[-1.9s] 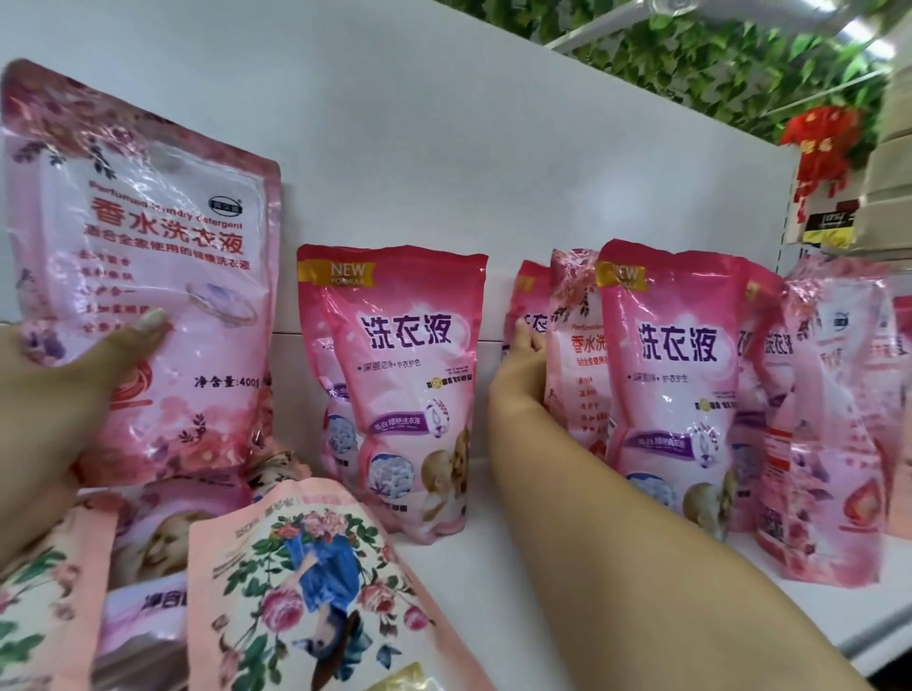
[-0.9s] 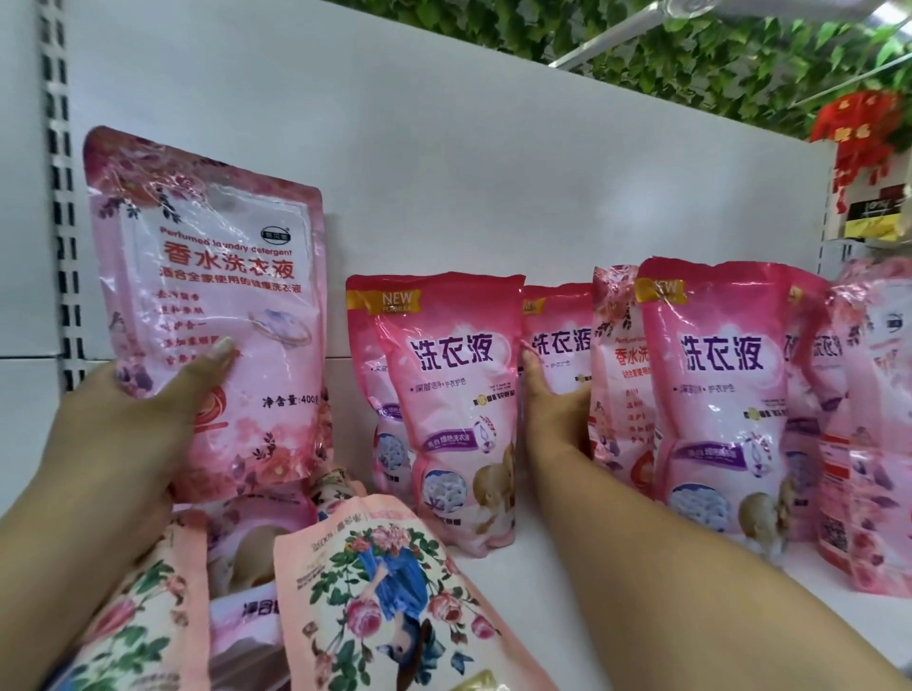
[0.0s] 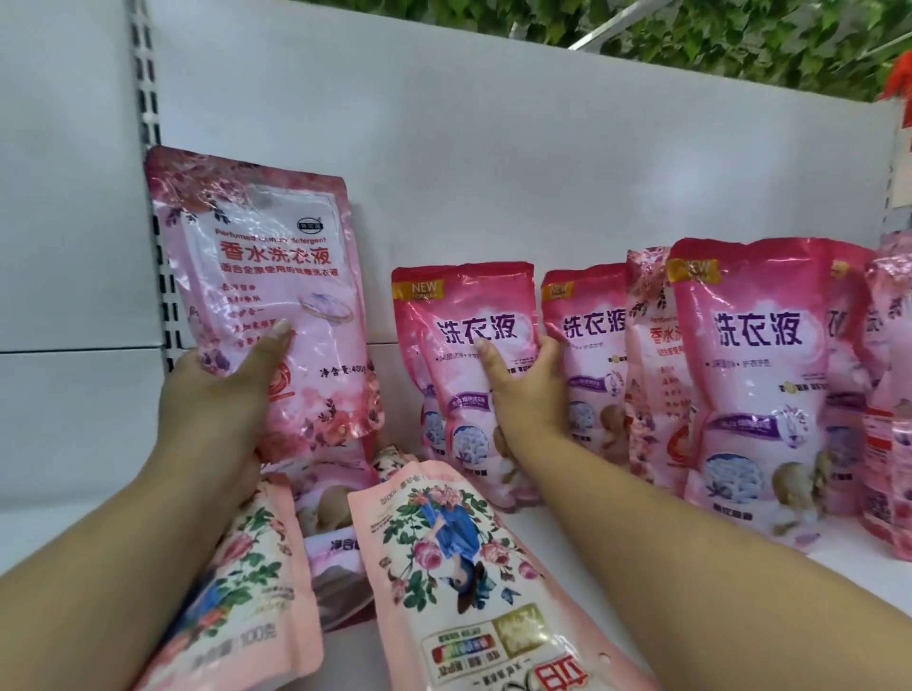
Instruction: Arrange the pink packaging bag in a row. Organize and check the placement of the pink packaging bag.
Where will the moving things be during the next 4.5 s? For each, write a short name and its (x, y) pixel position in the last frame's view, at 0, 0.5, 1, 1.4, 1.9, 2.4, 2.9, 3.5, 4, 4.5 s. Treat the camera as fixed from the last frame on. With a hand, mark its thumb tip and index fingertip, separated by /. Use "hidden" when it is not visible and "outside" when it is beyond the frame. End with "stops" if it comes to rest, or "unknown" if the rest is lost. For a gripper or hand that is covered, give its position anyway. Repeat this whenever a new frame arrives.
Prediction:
light pink perfumed detergent pouch: (271, 306) (289, 137) (608, 333) (591, 381) (547, 372) (585, 382) stops
magenta detergent pouch: (477, 378) (494, 395) stops
small peach floral pouch: (470, 591) (470, 591) (470, 591) (483, 609) outside outside (589, 364) (575, 416) (729, 433) (808, 423)
left hand: (284, 313)/(271, 322) (311, 184)/(305, 195) (617, 481)/(504, 395) outside/(572, 586) unknown
right hand: (476, 334)/(525, 335) (560, 259)/(562, 263) (639, 337)/(626, 335) (611, 371)/(594, 370) (554, 394)/(543, 409) (588, 638)/(579, 651) (795, 359)/(736, 379) (640, 567)/(628, 507) (826, 584)/(796, 541) (901, 551)/(868, 520)

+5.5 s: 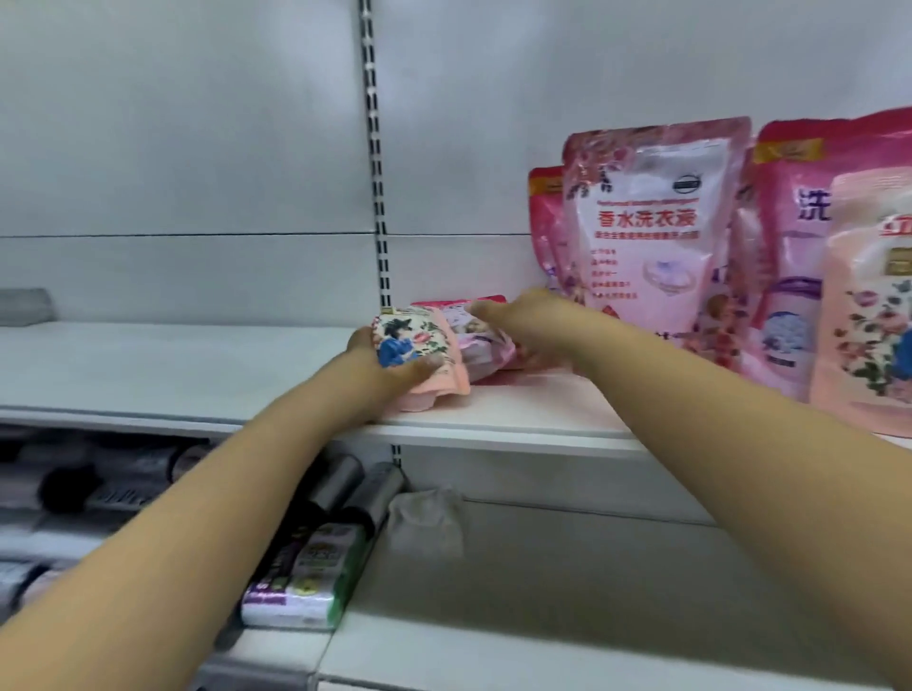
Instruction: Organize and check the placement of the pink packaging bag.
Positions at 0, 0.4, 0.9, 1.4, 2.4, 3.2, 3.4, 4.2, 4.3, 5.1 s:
small peach floral pouch: (416, 353) (364, 325) (369, 364) (375, 379) stops
magenta detergent pouch: (477, 339) (456, 339) (477, 278) (512, 210) (464, 189) (686, 265) (681, 267) (732, 260) stops
left hand: (435, 351)/(382, 333) (385, 333)/(307, 290) (362, 328)/(324, 303) (450, 198)/(468, 250) (472, 206)/(444, 180) (712, 376)/(660, 283) (701, 368)/(647, 292) (404, 317)/(421, 267) (395, 332)/(395, 285) (420, 306)/(404, 348)
right hand: (465, 302)/(497, 335) (458, 337)/(460, 330) (501, 259)/(462, 254) (550, 195)/(544, 142) (460, 178)/(463, 199) (723, 224)/(731, 243) (731, 238)/(738, 247) (582, 319)/(624, 265) (488, 317)/(519, 281) (430, 311)/(445, 316)

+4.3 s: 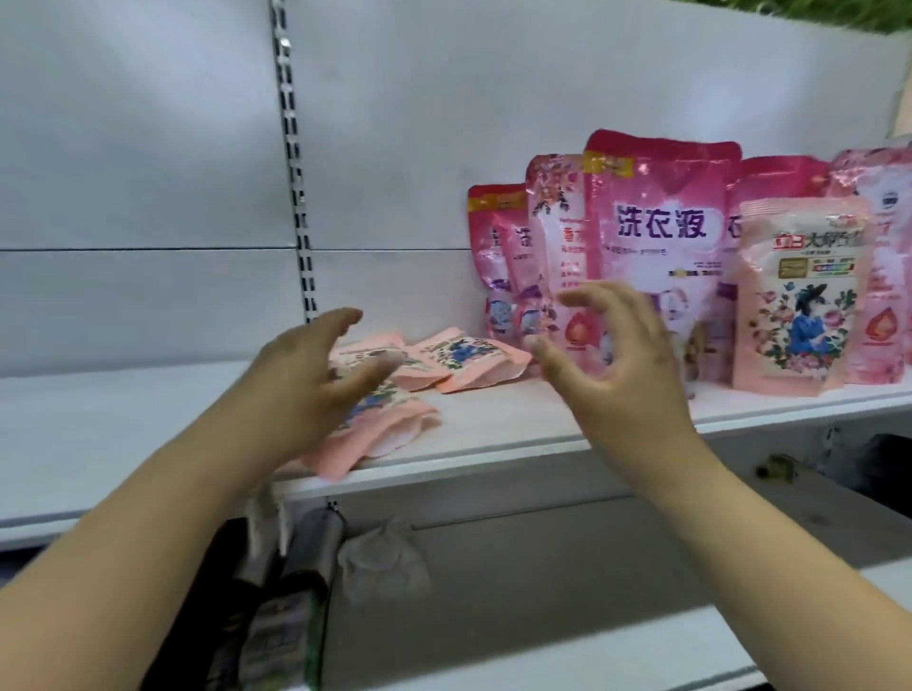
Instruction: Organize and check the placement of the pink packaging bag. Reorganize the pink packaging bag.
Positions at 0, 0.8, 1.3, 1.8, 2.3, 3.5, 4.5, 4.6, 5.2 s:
small peach floral pouch: (373, 423) (373, 423) (373, 423) (373, 423) (373, 423) (373, 423) (332, 264) (323, 249) (341, 305)
small peach floral pouch: (385, 359) (389, 346) (373, 240) (359, 294) (356, 295) (351, 292) (347, 229) stops
small peach floral pouch: (470, 358) (470, 358) (470, 358) (470, 358) (442, 372) (429, 294) (407, 300) (398, 300) (406, 262)
left hand: (407, 357)/(373, 305) (383, 327)/(355, 375) (376, 265)/(372, 262) (365, 315)/(353, 317) (350, 319)/(343, 309) (349, 312)/(325, 342) (325, 250)/(334, 224) (312, 219)/(304, 198) (364, 253)/(340, 224)
right hand: (518, 332)/(539, 293) (378, 331)/(397, 336) (396, 197)/(390, 239) (416, 308)/(443, 311) (426, 346)/(457, 354) (417, 285)/(424, 283) (397, 275)/(407, 285) (390, 276)/(400, 284) (346, 327)/(351, 338)

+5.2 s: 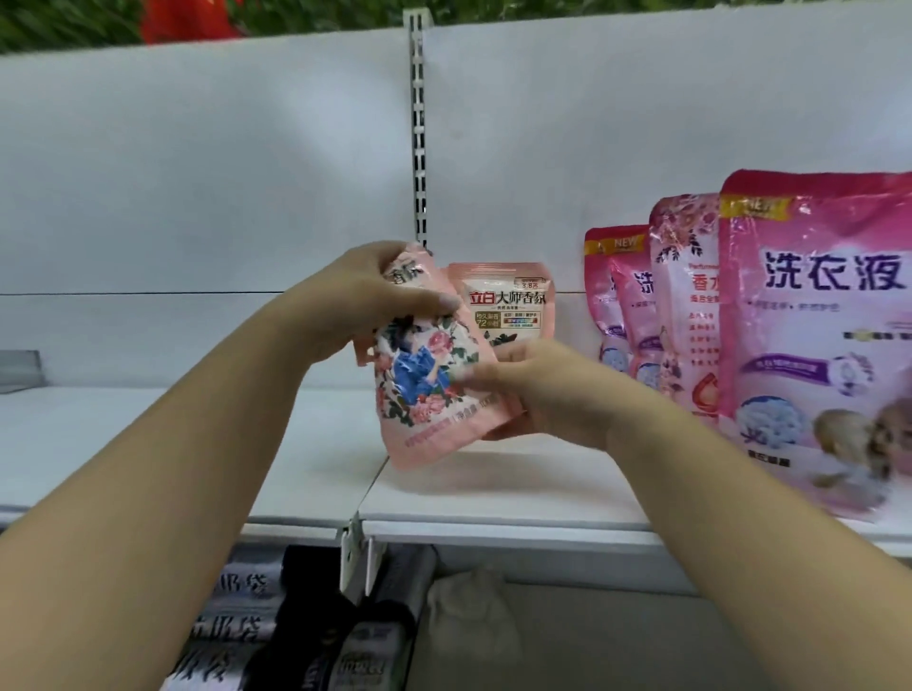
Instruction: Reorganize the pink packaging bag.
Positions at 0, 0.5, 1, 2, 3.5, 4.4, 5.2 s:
small peach floral pouch: (432, 363) (511, 387) (499, 365) (510, 364) (698, 381) stops
left hand: (464, 306)/(447, 276) (566, 248)/(521, 217) (477, 280)/(458, 291) (501, 350)/(498, 328) outside outside outside
right hand: (442, 376)/(448, 386) (527, 442)/(521, 422) (528, 430)/(525, 419) (529, 421)/(541, 405) unknown

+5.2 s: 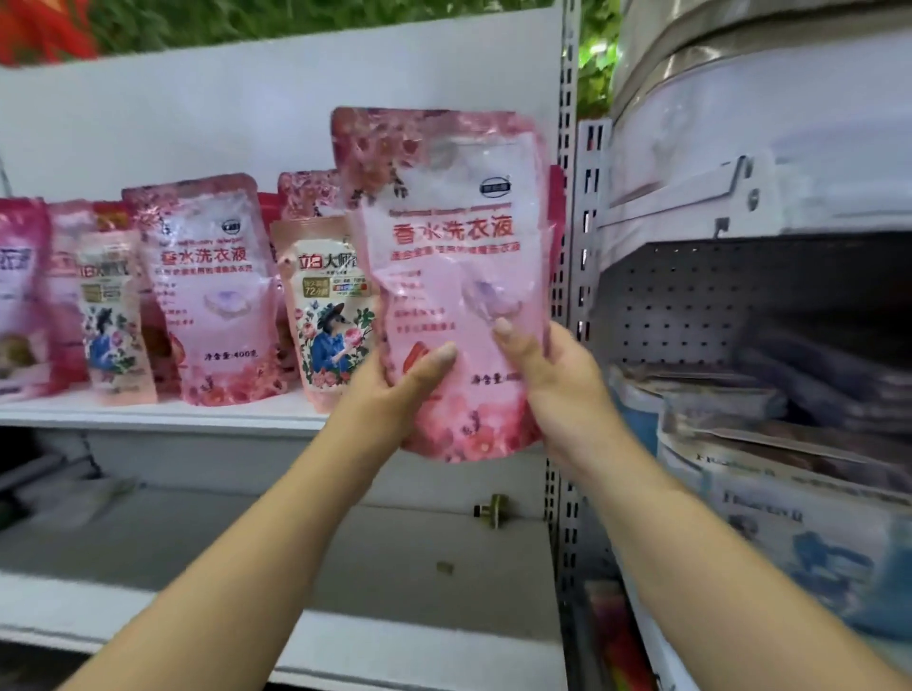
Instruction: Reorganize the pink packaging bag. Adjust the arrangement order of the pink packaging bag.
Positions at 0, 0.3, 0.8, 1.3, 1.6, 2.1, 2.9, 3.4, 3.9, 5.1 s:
light pink perfumed detergent pouch: (453, 282) (360, 237) (213, 266) (156, 297) (161, 294) (270, 283) (301, 293) (280, 290) (275, 289) (275, 284)
small peach floral pouch: (328, 311) (328, 311) (328, 311) (306, 316) (294, 314) (261, 300) (209, 277) (197, 277) stops
light pink perfumed detergent pouch: (314, 197) (314, 197) (314, 197) (314, 197) (314, 197) (388, 275) (372, 274) (363, 273) stops
magenta detergent pouch: hidden hidden hidden hidden hidden hidden (397, 259) (398, 281) (394, 278) (496, 287)
left hand: (486, 360)/(453, 335) (355, 322)/(335, 303) (214, 344)/(178, 311) (179, 340)/(147, 328) (190, 341)/(154, 323) (264, 310)/(250, 317) (295, 318)/(238, 294) (289, 318)/(234, 302) stops
right hand: (487, 315)/(489, 323) (445, 333)/(435, 347) (339, 315)/(352, 320) (321, 300)/(323, 345) (313, 307)/(315, 348) (349, 246)/(370, 261) (344, 275)/(357, 296) (382, 269)/(412, 287) (394, 273)/(405, 313) (461, 311)/(486, 299)

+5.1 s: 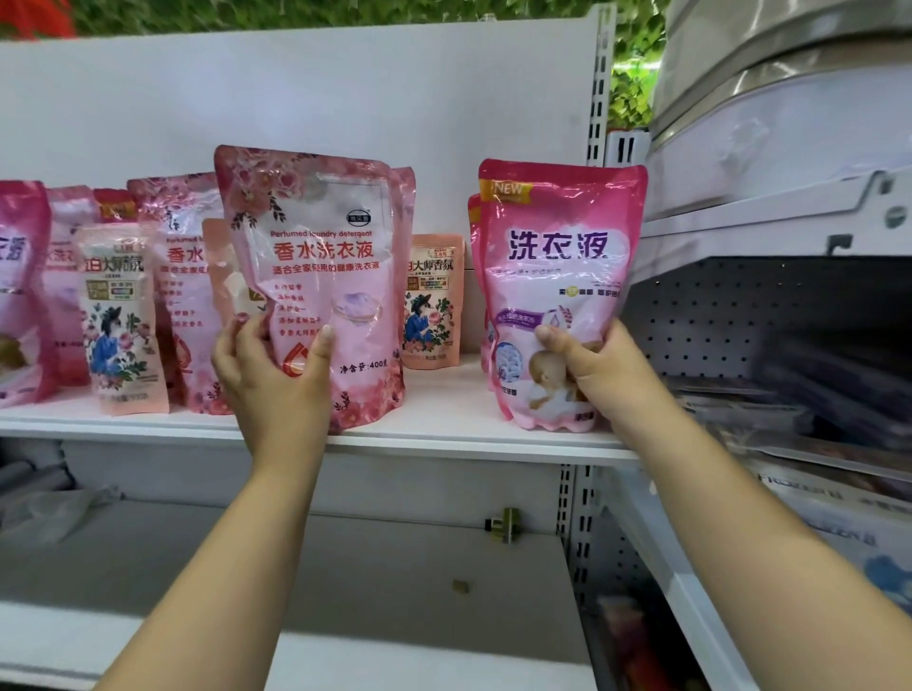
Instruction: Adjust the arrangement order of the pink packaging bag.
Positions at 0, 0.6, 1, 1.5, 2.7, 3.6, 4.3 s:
small peach floral pouch: (123, 319) (123, 319) (123, 319) (123, 319) (123, 319) (123, 319) (104, 316)
light pink perfumed detergent pouch: (316, 285) (324, 286) (332, 291) (391, 291) (402, 286) (363, 276) (363, 276)
small peach floral pouch: (228, 278) (262, 274) (280, 273) (297, 271) hidden (210, 279) (210, 279)
light pink perfumed detergent pouch: (402, 271) (412, 258) (413, 244) hidden hidden hidden hidden
light pink perfumed detergent pouch: (182, 285) (182, 285) (182, 285) (182, 285) (182, 285) (182, 285) (231, 291)
left hand: (326, 322)/(263, 305) (334, 324)/(270, 297) (337, 332)/(294, 283) (402, 334)/(366, 281) (410, 317)/(368, 261) (251, 342)/(149, 283) (139, 333)/(51, 276)
right hand: (523, 320)/(537, 307) (408, 315)/(454, 259) (321, 308)/(426, 276) (398, 301)/(414, 290) (435, 268)/(454, 260) (246, 287)/(301, 233) (248, 292)/(277, 289)

